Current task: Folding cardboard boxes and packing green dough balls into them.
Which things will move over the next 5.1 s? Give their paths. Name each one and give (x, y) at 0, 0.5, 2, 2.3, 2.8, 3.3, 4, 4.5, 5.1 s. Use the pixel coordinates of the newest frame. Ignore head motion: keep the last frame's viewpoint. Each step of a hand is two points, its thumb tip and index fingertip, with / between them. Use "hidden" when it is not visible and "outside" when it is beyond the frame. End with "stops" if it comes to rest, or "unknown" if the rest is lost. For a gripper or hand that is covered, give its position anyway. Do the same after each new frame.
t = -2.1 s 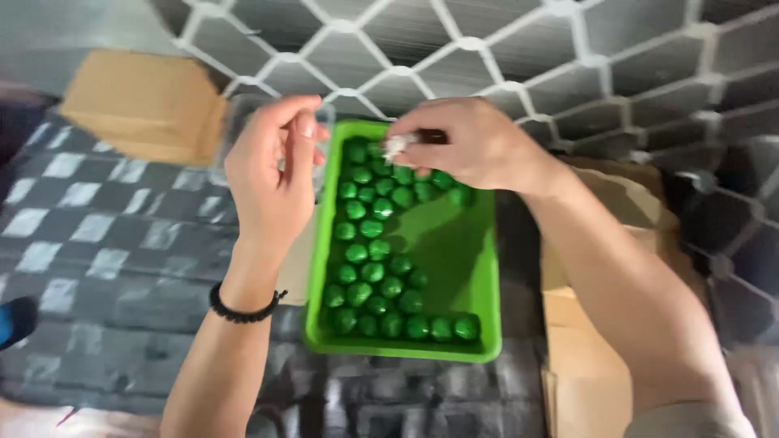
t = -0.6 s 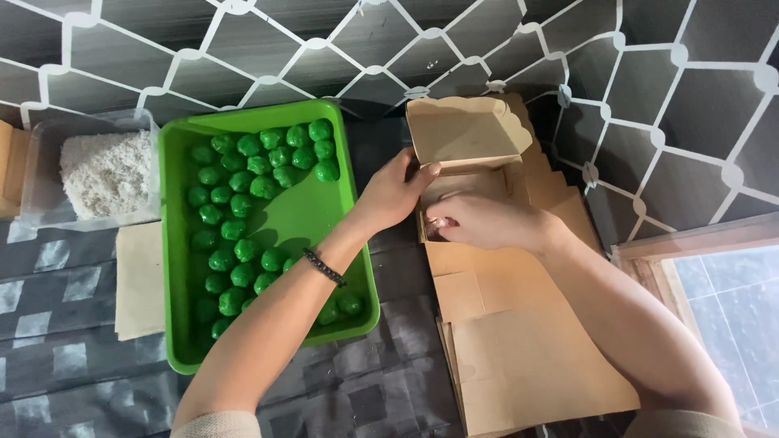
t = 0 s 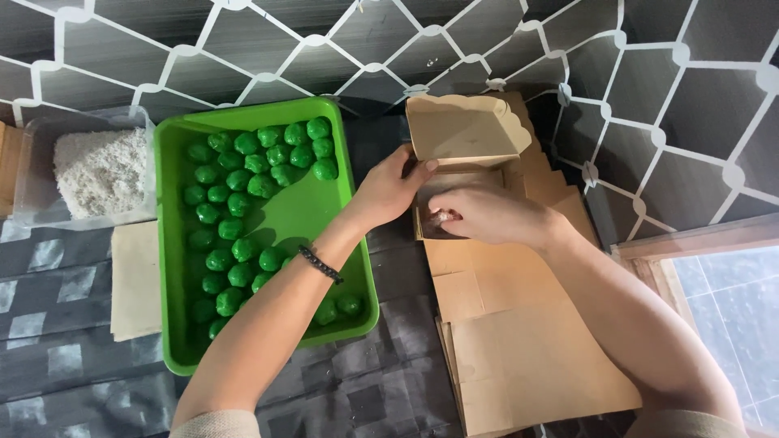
open cardboard box with lid: (465, 167) (465, 167) (471, 181) (461, 176) (302, 176) outside outside outside (138, 180)
pinch of grated coconut: (444, 217) (464, 218) (456, 237) (444, 235) (325, 242) (67, 240) (23, 223) (9, 221) (217, 255)
left hand: (435, 162)/(426, 152) (439, 161)/(422, 150) (440, 171)/(424, 177) (424, 164)/(410, 178) (252, 172)/(263, 203) outside outside outside (130, 189)/(152, 222)
right hand: (443, 225)/(458, 221) (467, 224)/(479, 223) (489, 225)/(491, 226) (481, 220)/(488, 225) (358, 211)/(337, 224) (129, 145)/(105, 130) (111, 185)/(135, 182) (46, 145)/(66, 144) (218, 234)/(213, 227)

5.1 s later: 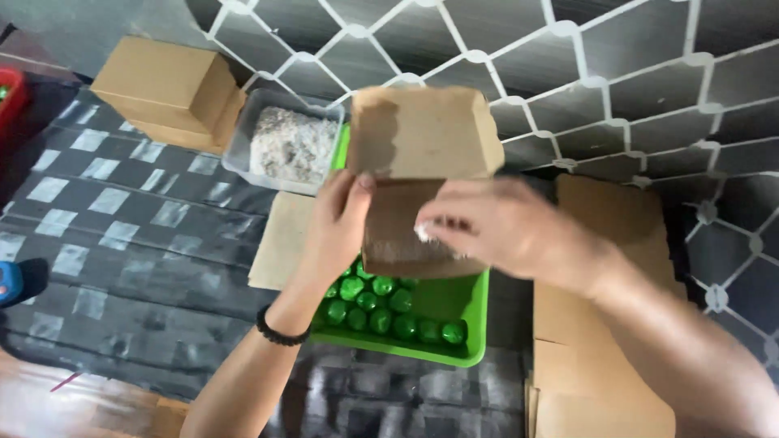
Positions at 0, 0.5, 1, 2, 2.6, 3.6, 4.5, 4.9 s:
open cardboard box with lid: (421, 181) (486, 200) (505, 194) (547, 193) (548, 192) (544, 190) (542, 189) (537, 185)
pinch of grated coconut: (402, 252) (450, 266) (470, 259) hidden hidden (503, 255) (514, 254) (509, 252)
left hand: (366, 177)/(360, 206) (434, 188)/(430, 216) (454, 180)/(446, 209) (497, 175)/(480, 203) stops
right hand: (433, 239)/(418, 230) (494, 269)/(496, 277) (513, 250)/(514, 261) (521, 241)/(513, 244) (542, 255)/(516, 263) (558, 263)/(536, 266) (571, 261)/(554, 258) (571, 262)/(554, 258)

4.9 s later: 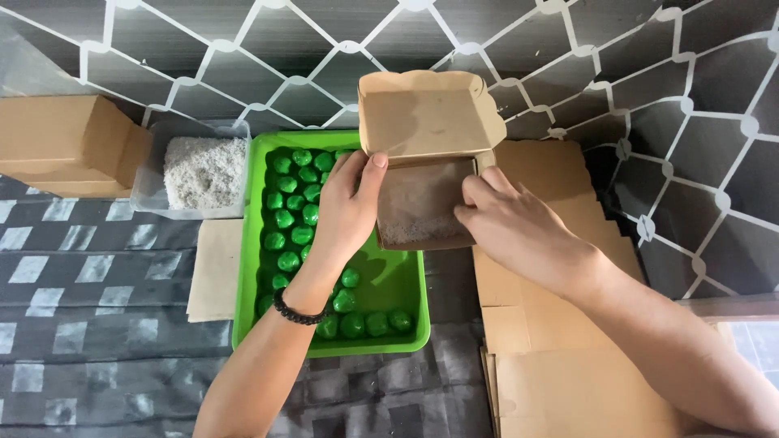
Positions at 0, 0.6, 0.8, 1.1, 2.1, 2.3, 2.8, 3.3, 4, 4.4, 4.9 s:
open cardboard box with lid: (427, 159) (429, 164) (431, 164) (430, 163) (367, 157) (329, 132) (474, 188) (479, 198) (469, 200) (477, 201) (573, 180)
pinch of grated coconut: (416, 230) (417, 231) (415, 234) (411, 234) (383, 224) (367, 205) (471, 249) (476, 252) (471, 249) (509, 244) (560, 237)
left hand: (382, 154)/(376, 186) (382, 157)/(379, 185) (384, 157)/(382, 185) (383, 157)/(380, 187) (307, 161)/(323, 154) (266, 144)/(290, 151) (433, 179)/(429, 192) (446, 189)/(428, 198) (423, 174)/(408, 177) (446, 185)/(426, 193) (490, 243)/(463, 222)
right hand: (489, 225)/(473, 225) (486, 224)/(468, 216) (485, 232)/(457, 228) (481, 237)/(447, 235) (427, 189)/(426, 196) (445, 194)/(433, 173) (522, 198)/(533, 167) (517, 202)/(524, 186) (489, 199)/(508, 184) (520, 215)/(519, 191) (630, 204)/(628, 178)

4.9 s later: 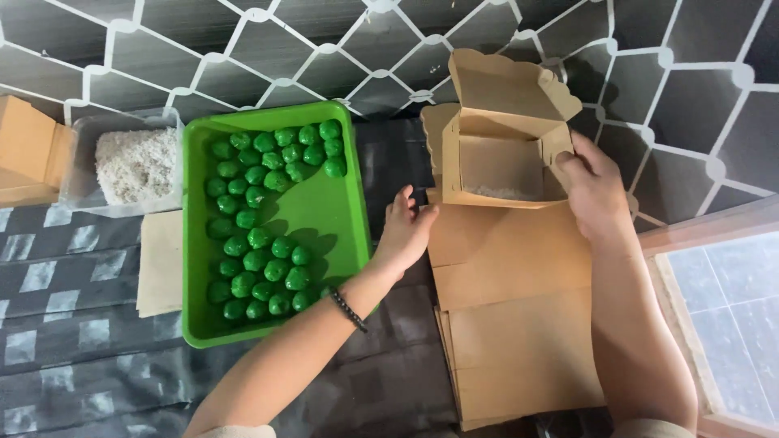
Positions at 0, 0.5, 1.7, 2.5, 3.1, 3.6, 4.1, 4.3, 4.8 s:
open cardboard box with lid: (505, 134) (513, 138) (515, 138) (524, 139) (522, 142) (518, 142) (528, 141) (513, 145) (482, 163)
flat cardboard box blank: (509, 213) (515, 214) (515, 215) (519, 217) (518, 221) (518, 218) (488, 213) (472, 216) (468, 211)
pinch of grated coconut: (499, 192) (506, 200) (511, 204) (523, 207) (521, 209) (519, 208) (526, 211) (510, 214) (480, 227)
left hand: (435, 206)/(411, 189) (445, 206)/(423, 192) (449, 214)/(434, 214) (453, 205)/(439, 199) (449, 199)/(430, 191) (455, 194)/(446, 175) (414, 197)/(410, 190) (395, 206)/(398, 201) (401, 209)/(393, 196)
right hand: (558, 151)/(556, 125) (564, 151)/(564, 127) (567, 152)/(567, 126) (583, 159)/(574, 130) (583, 158)/(571, 132) (574, 151)/(573, 128) (591, 160)/(576, 135) (575, 160)/(563, 137) (532, 187)/(541, 170)

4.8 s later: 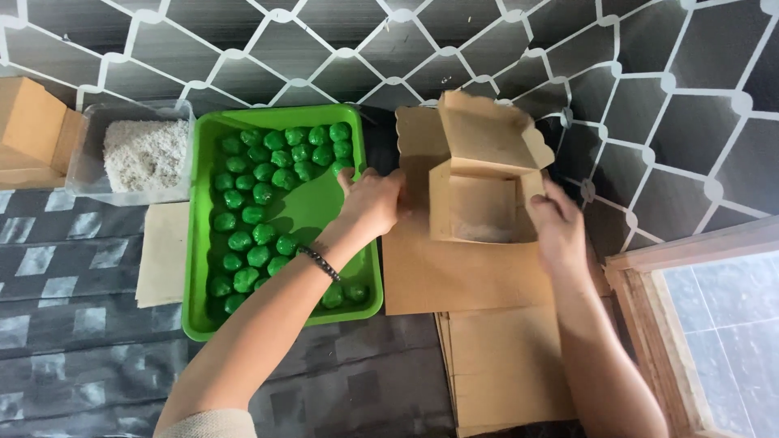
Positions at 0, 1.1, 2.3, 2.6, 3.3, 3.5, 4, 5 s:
open cardboard box with lid: (488, 172) (445, 193) (445, 193) (445, 193) (438, 194) (422, 189) stops
pinch of grated coconut: (484, 232) (447, 246) (447, 246) (447, 246) (440, 245) (427, 241) stops
left hand: (405, 212)/(398, 199) (397, 199)/(390, 184) (404, 216)/(387, 177) (408, 216)/(390, 177) (405, 240)/(399, 202) (391, 238)/(378, 194) (357, 270)/(350, 278) (296, 173)/(297, 172)
right hand: (535, 198)/(544, 182) (531, 194)/(534, 173) (526, 210)/(506, 189) (503, 241)/(509, 230) (491, 217)/(495, 192) (473, 219)/(478, 190) (488, 220)/(496, 183) (316, 261)/(289, 259)

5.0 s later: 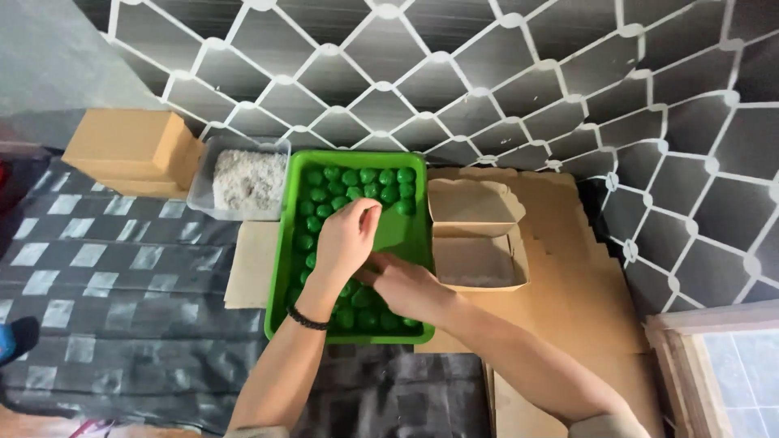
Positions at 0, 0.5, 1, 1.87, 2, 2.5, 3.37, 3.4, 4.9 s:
green dough ball: hidden hidden hidden (464, 245) (453, 247) hidden hidden hidden (440, 241)
green dough ball: hidden hidden hidden (417, 234) (416, 233) (417, 232) (425, 238) (425, 237) (456, 241)
left hand: (377, 211)/(378, 210) (372, 213)/(376, 210) (373, 212)/(379, 210) (415, 248)/(420, 221) (415, 245)/(420, 220) (415, 245)/(417, 221) (422, 251)/(417, 225) (423, 251)/(417, 225) (419, 242)/(423, 240)
right hand: (383, 287)/(359, 282) (378, 274)/(368, 272) (377, 263)/(374, 258) (454, 249)/(454, 233) (450, 257)/(448, 235) (456, 258)/(446, 242) (433, 252)/(427, 225) (434, 251)/(427, 224) (469, 255)/(466, 243)

